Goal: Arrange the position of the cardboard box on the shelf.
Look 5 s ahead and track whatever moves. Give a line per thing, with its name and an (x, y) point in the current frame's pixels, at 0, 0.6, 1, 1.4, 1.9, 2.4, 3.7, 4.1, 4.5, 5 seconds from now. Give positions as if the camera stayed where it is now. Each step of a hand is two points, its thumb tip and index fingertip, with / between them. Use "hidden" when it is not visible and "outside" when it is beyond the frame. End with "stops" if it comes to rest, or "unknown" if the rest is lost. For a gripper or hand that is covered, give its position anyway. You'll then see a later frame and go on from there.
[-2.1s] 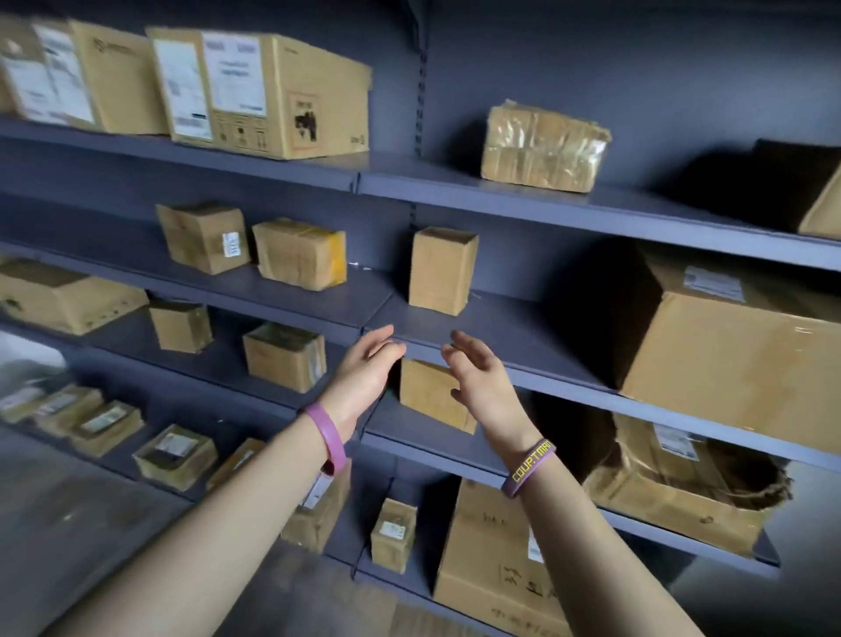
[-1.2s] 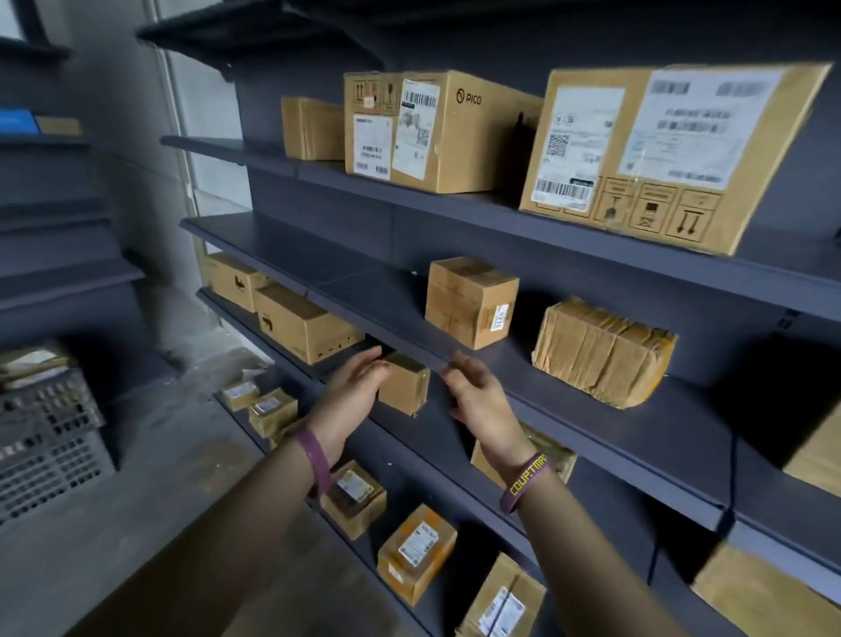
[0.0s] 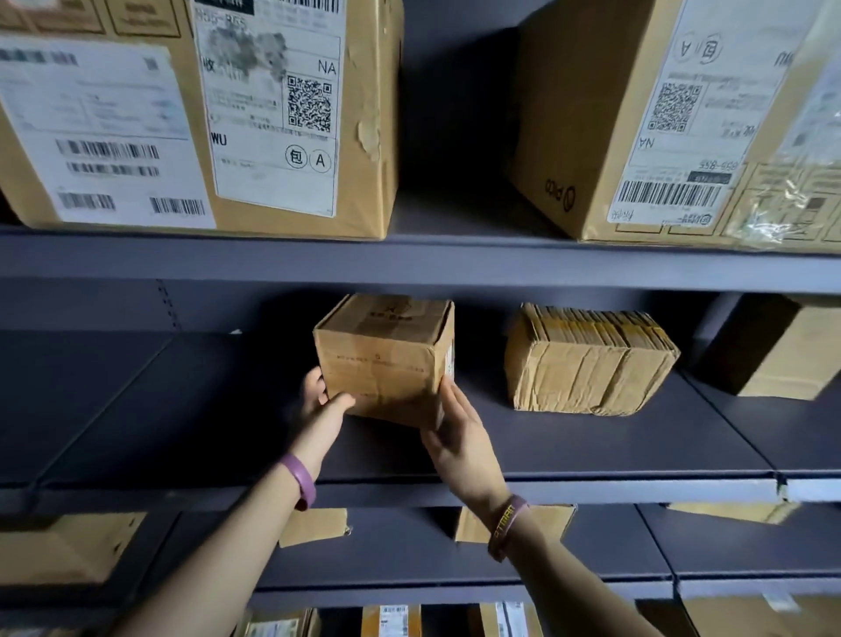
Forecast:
small cardboard box with tree logo: (385, 359) (383, 358) (383, 362) (388, 360) (385, 369) (374, 376) stops
crumpled cardboard box with yellow tape: (589, 360) (589, 360) (589, 360) (589, 360) (589, 360) (589, 360) (586, 355) (598, 352) (609, 369) (614, 374)
left hand: (349, 398)/(334, 366) (312, 389)/(322, 359) (302, 392)/(312, 375) (305, 395)/(315, 384) (312, 402)/(315, 395) (290, 379)/(301, 354) (535, 401)/(522, 362) (521, 368)/(522, 331) (549, 356)/(551, 342) (538, 335)/(562, 347)
right hand: (426, 429)/(437, 378) (417, 421)/(435, 380) (443, 419)/(438, 389) (419, 426)/(443, 396) (421, 423)/(435, 391) (428, 414)/(449, 368) (661, 432)/(668, 367) (691, 381)/(705, 343) (707, 362)/(703, 354) (720, 347)/(689, 328)

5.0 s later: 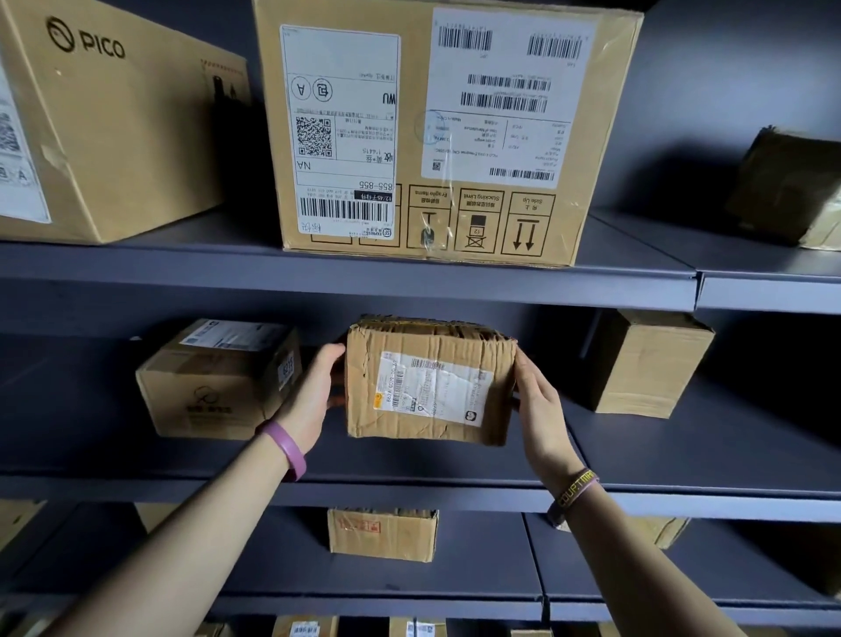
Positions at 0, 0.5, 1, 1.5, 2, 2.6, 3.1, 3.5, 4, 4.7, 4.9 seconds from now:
crumpled cardboard box with yellow tape: (430, 381) (428, 370) (422, 395) (393, 389) stops
small oblong cardboard box with label: (649, 364) (649, 364) (649, 364) (649, 364) (649, 364) (646, 370) (653, 378) (667, 380) (676, 390) (648, 402) (652, 401)
left hand: (340, 340)/(368, 353) (344, 333)/(359, 352) (366, 372)/(361, 366) (506, 365)/(529, 344) (623, 395)/(597, 361) (621, 396)/(609, 360) (616, 373)/(639, 356) (626, 363)/(652, 355) (635, 363)/(665, 372) (632, 382)/(625, 388) (640, 381)/(630, 389)
right hand: (516, 357)/(502, 339) (507, 358)/(490, 354) (490, 377)/(473, 378) (645, 396)/(636, 393) (687, 396)/(688, 380) (696, 428)/(693, 377) (729, 398)/(713, 371) (742, 376)/(716, 360) (742, 361)/(726, 397) (707, 398)/(686, 400) (710, 406)/(694, 400)

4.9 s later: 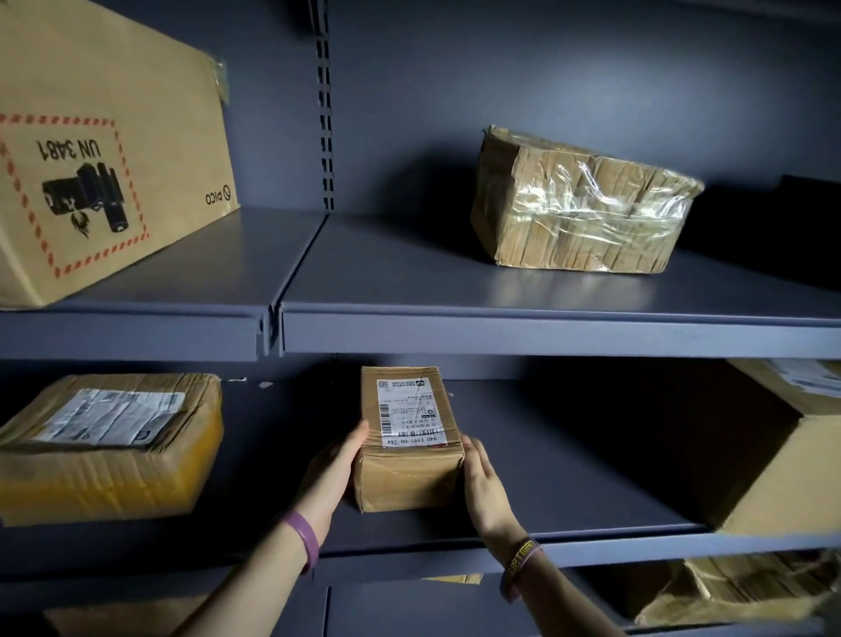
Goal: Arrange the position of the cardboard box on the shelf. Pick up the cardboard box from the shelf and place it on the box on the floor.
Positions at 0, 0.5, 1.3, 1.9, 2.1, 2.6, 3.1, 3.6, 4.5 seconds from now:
large taped cardboard box: (769, 444) (769, 444) (769, 444) outside outside outside outside outside outside
left hand: (371, 420)/(382, 425) (434, 401)/(445, 389) (781, 482)/(716, 450) (840, 391)/(740, 383) (830, 396)/(825, 401) outside outside (832, 395)/(794, 410) outside/(821, 618)
right hand: (465, 440)/(442, 436) (554, 446)/(539, 436) outside outside outside outside outside outside outside

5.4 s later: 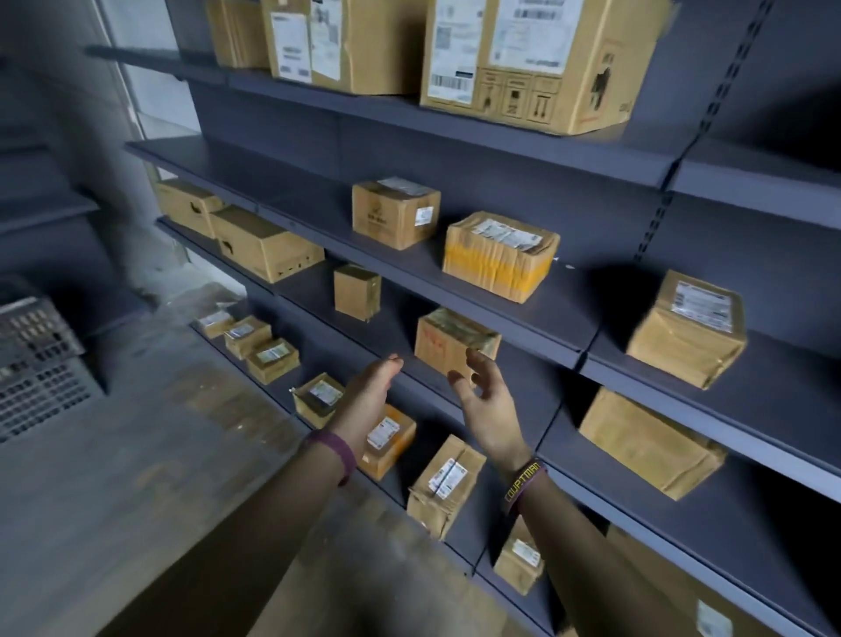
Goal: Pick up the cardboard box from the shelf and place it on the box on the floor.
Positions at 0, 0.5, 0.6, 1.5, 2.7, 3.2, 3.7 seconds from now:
PICO cardboard box with shipping labels: (188, 206) (188, 206) (188, 206) (188, 206) (181, 201) (182, 208) (133, 198)
left hand: (398, 357)/(396, 362) (263, 259)/(276, 263) (238, 245)/(251, 252) (116, 188)/(128, 195) (161, 179)/(166, 185) (169, 187)/(176, 196) (108, 194)/(116, 204)
right hand: (451, 371)/(466, 349) (308, 279)/(308, 271) (282, 267)/(285, 264) (156, 202)/(173, 204) (208, 207)/(212, 211) unknown

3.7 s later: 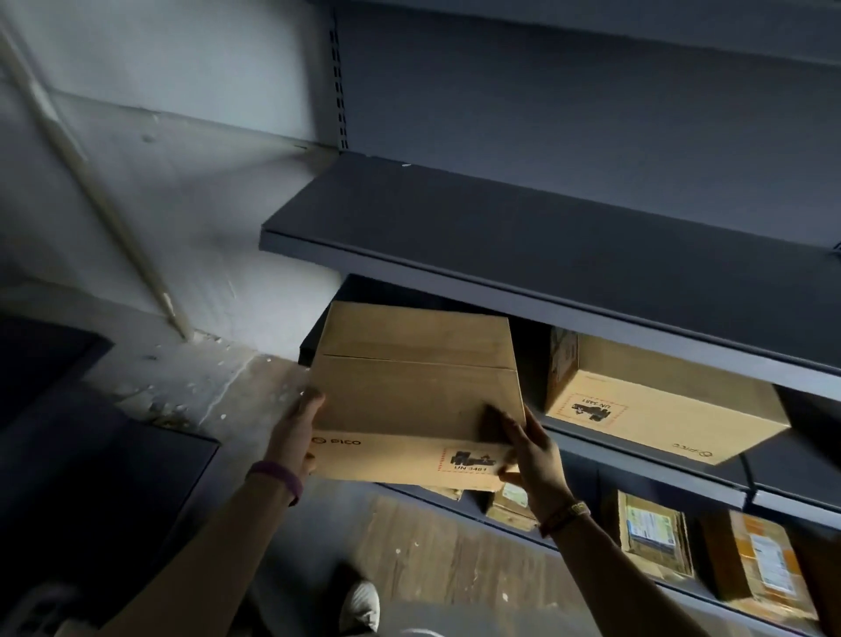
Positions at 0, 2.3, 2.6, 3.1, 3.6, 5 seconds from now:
PICO cardboard box with shipping labels: (414, 394) (406, 517) (408, 507) (458, 461) (412, 505) outside
left hand: (324, 396)/(321, 399) (227, 627)/(237, 570) (224, 583)/(238, 537) (241, 534)/(225, 482) (232, 569)/(248, 518) outside
right hand: (502, 416)/(506, 401) (580, 624)/(597, 480) outside/(586, 528) (634, 481)/(617, 458) (565, 472)/(543, 466) outside

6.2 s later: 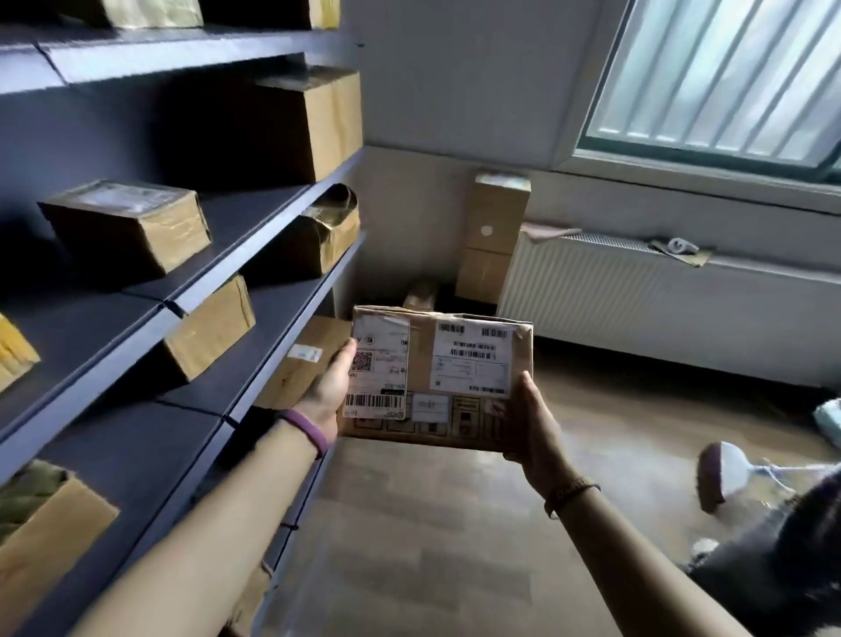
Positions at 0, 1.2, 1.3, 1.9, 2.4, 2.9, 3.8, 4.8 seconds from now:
PICO cardboard box with shipping labels: (436, 380) (487, 224) (485, 227) (473, 274) (467, 314) (469, 310) (488, 203) hidden
left hand: (351, 336)/(373, 350) (458, 192)/(469, 206) (457, 194)/(467, 207) (459, 235)/(457, 249) (453, 280)/(448, 290) (456, 277)/(450, 282) (423, 149)/(417, 152) outside
right hand: (522, 375)/(493, 368) (527, 208)/(515, 218) (521, 211)/(511, 219) (503, 256)/(497, 260) (494, 290)/(488, 295) (492, 288)/(495, 296) (433, 154)/(426, 157) (159, 517)/(90, 532)

